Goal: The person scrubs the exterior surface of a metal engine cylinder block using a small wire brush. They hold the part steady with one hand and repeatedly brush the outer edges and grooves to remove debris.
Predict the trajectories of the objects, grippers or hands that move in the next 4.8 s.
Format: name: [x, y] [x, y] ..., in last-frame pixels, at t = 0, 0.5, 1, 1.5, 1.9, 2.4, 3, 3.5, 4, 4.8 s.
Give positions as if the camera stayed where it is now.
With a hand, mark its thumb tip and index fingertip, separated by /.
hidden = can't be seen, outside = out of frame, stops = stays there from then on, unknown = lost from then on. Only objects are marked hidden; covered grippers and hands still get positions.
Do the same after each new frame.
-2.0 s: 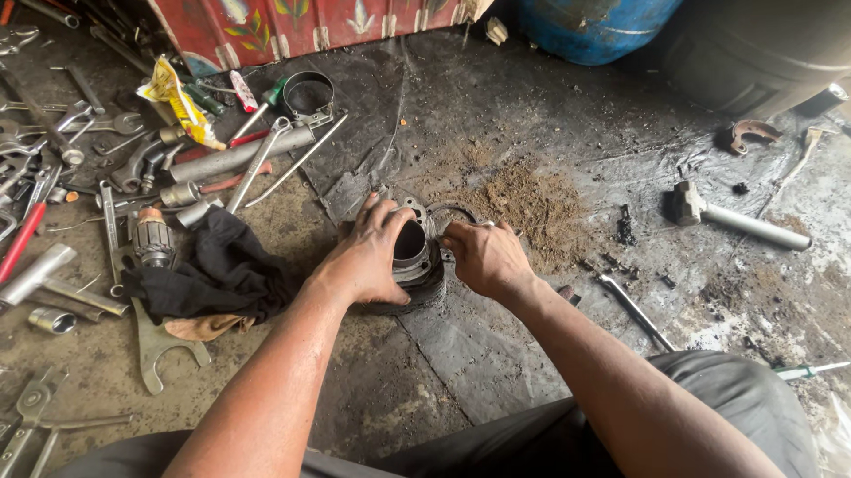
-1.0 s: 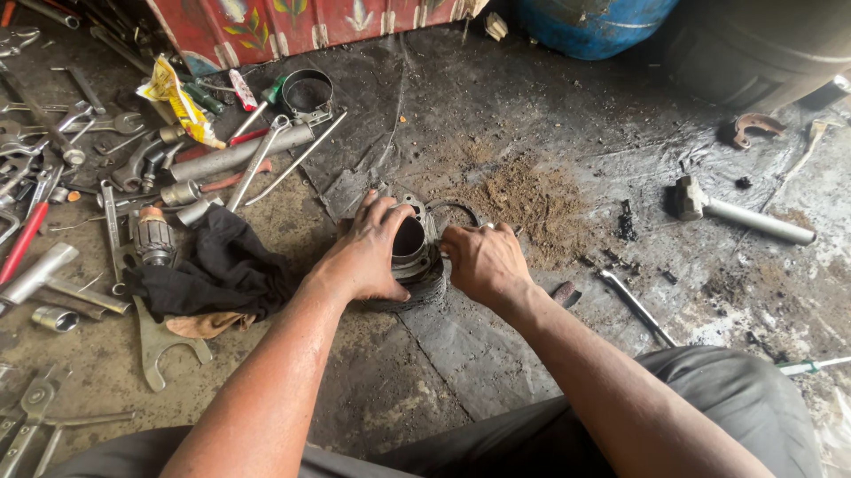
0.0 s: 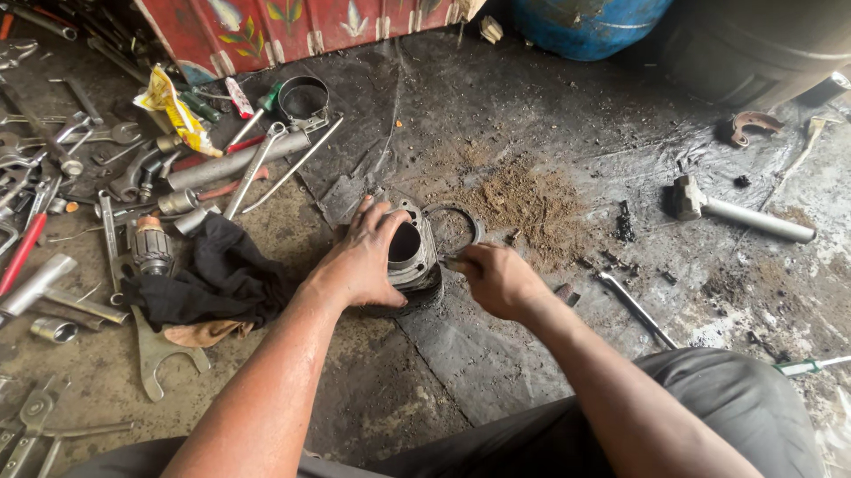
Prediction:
small wire brush: [455, 264] [439, 222] [443, 244] [442, 232] [440, 258] [450, 255] [461, 251] [444, 284] [448, 278] [449, 279]
right hand: [464, 257]/[456, 259] [446, 217]/[445, 220] [450, 242]/[450, 249] [447, 235]/[452, 251] [449, 253]/[448, 260] [496, 294]/[499, 297] [481, 260]/[468, 249] [446, 285]/[451, 280] stops

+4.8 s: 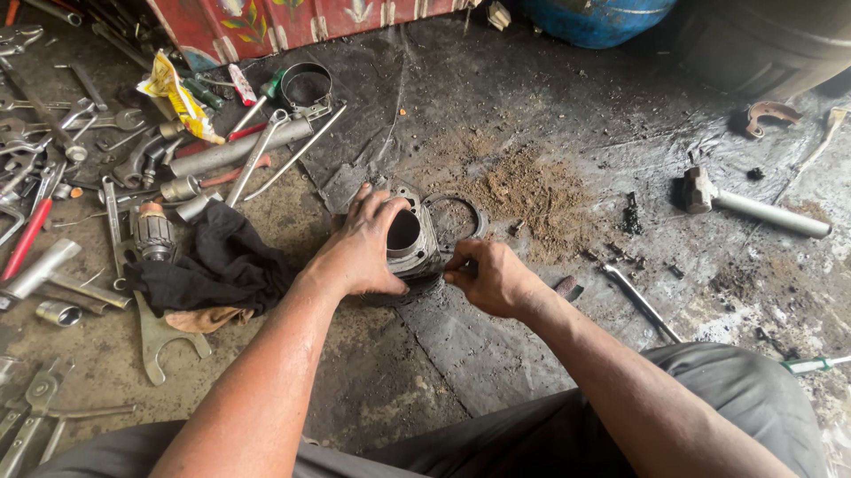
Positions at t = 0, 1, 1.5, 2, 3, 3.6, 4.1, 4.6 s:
small wire brush: [447, 271] [444, 273] [446, 266] [446, 233] [444, 220] [442, 260] [444, 246] [437, 265]
left hand: [399, 296]/[400, 198] [399, 297]/[400, 199] [396, 296]/[400, 197] [386, 300]/[415, 208] [387, 301]/[417, 209] [386, 302]/[415, 208] stops
right hand: [448, 275]/[453, 274] [447, 279]/[452, 276] [447, 266]/[446, 269] [459, 231]/[458, 234] [447, 221]/[451, 226] [447, 259]/[455, 270] [448, 244]/[453, 253] [439, 260]/[453, 270]

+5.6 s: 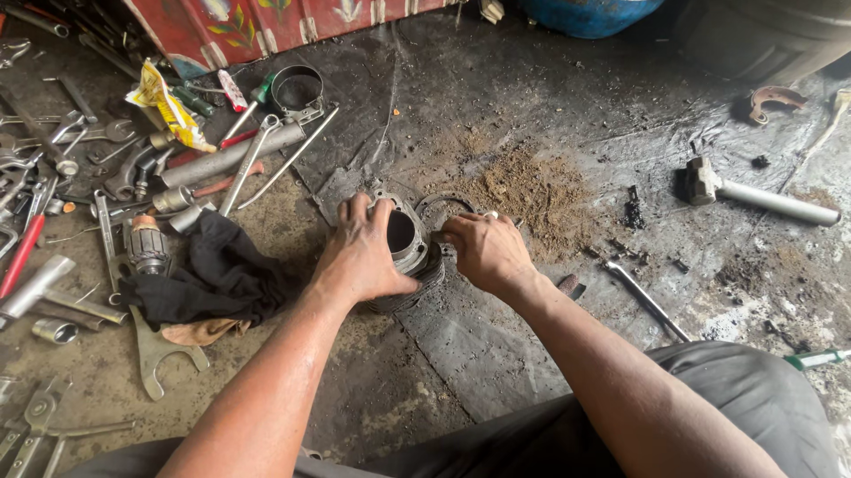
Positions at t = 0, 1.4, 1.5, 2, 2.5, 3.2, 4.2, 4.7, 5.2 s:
small wire brush: [437, 238] [441, 250] [438, 249] [460, 240] [443, 240] [442, 245] [443, 246] [446, 244] [439, 253]
left hand: [411, 289]/[385, 203] [412, 289]/[388, 201] [412, 290]/[386, 202] [429, 283]/[381, 190] [420, 284]/[386, 198] [401, 303]/[393, 198] stops
right hand: [452, 232]/[445, 235] [461, 243]/[447, 252] [453, 243]/[452, 250] [465, 238]/[465, 244] [449, 240]/[450, 243] [452, 246]/[448, 252] [446, 256]/[455, 265] [454, 246]/[455, 258] [441, 255]/[448, 257]

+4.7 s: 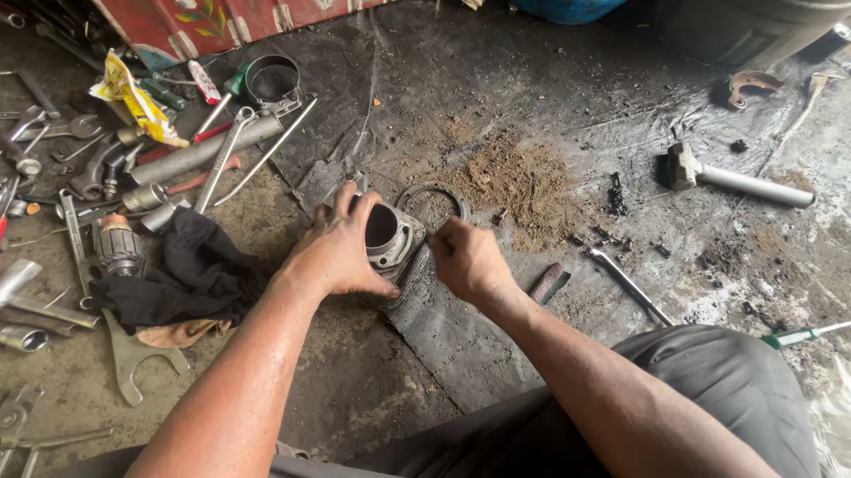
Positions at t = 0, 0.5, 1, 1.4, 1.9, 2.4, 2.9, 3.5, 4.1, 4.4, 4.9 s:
small wire brush: [428, 236] [421, 245] [423, 254] [422, 246] [422, 253] [426, 225] [420, 240] [443, 231] [435, 243] [437, 247] [435, 251]
right hand: [437, 238]/[438, 250] [424, 247]/[430, 249] [419, 249]/[430, 255] [421, 243]/[432, 253] [419, 252]/[432, 254] [431, 221]/[439, 229] [419, 236]/[427, 248] [448, 218]/[451, 240] [436, 251]/[427, 245] [435, 255]/[429, 250] [432, 257]/[431, 256]

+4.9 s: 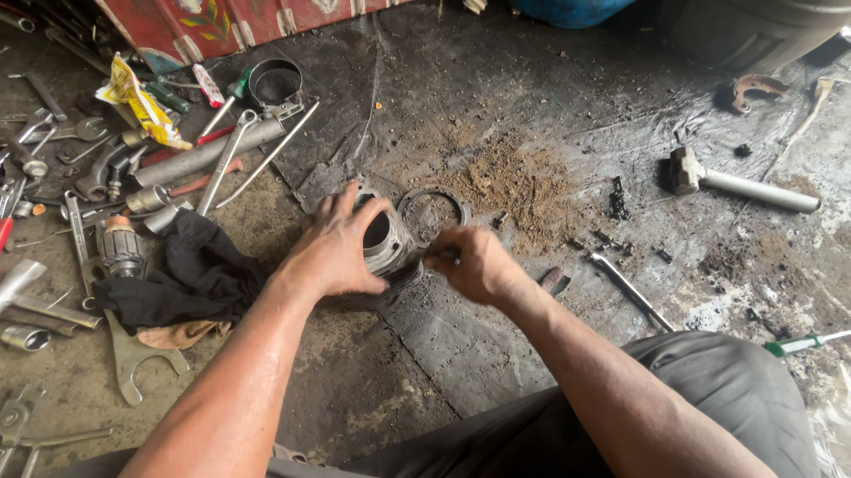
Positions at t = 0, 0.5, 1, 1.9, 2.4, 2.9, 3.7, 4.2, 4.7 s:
small wire brush: [433, 255] [427, 257] [426, 251] [418, 224] [416, 225] [434, 211] [406, 220] [406, 253] [399, 256]
left hand: [378, 292]/[387, 200] [377, 297]/[391, 203] [374, 297]/[396, 209] [375, 296]/[395, 207] [378, 298]/[393, 203] [345, 294]/[377, 193] [358, 297]/[369, 191] stops
right hand: [430, 261]/[429, 260] [423, 262]/[421, 260] [424, 256]/[428, 252] [419, 221]/[423, 225] [411, 222]/[418, 221] [437, 212]/[438, 215] [407, 221]/[411, 217] [406, 254]/[406, 255] [400, 257]/[403, 254]

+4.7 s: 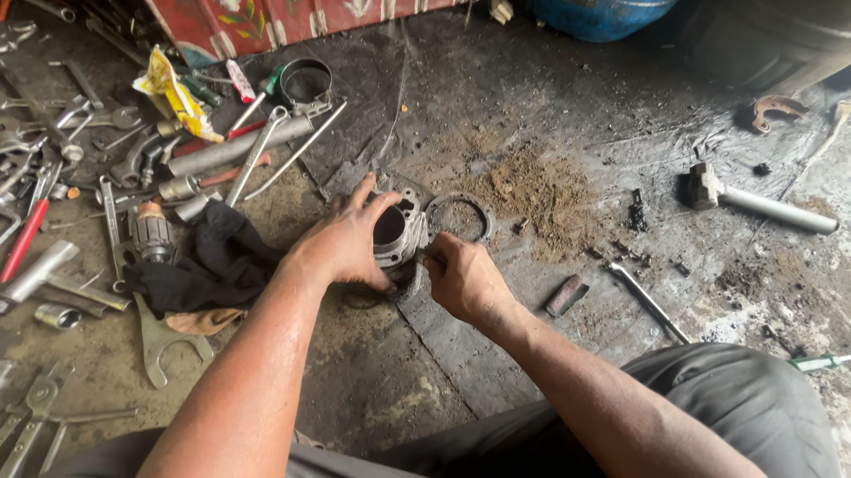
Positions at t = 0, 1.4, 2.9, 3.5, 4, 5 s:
small wire brush: [425, 255] [461, 229] [444, 238] [439, 247] [445, 251] [446, 233]
left hand: [383, 297]/[397, 195] [404, 280]/[390, 194] [407, 285]/[395, 178] stops
right hand: [427, 257]/[430, 253] [467, 231]/[453, 217] [446, 240]/[443, 243] [442, 250]/[442, 258] [443, 252]/[448, 256] [453, 238]/[450, 241]

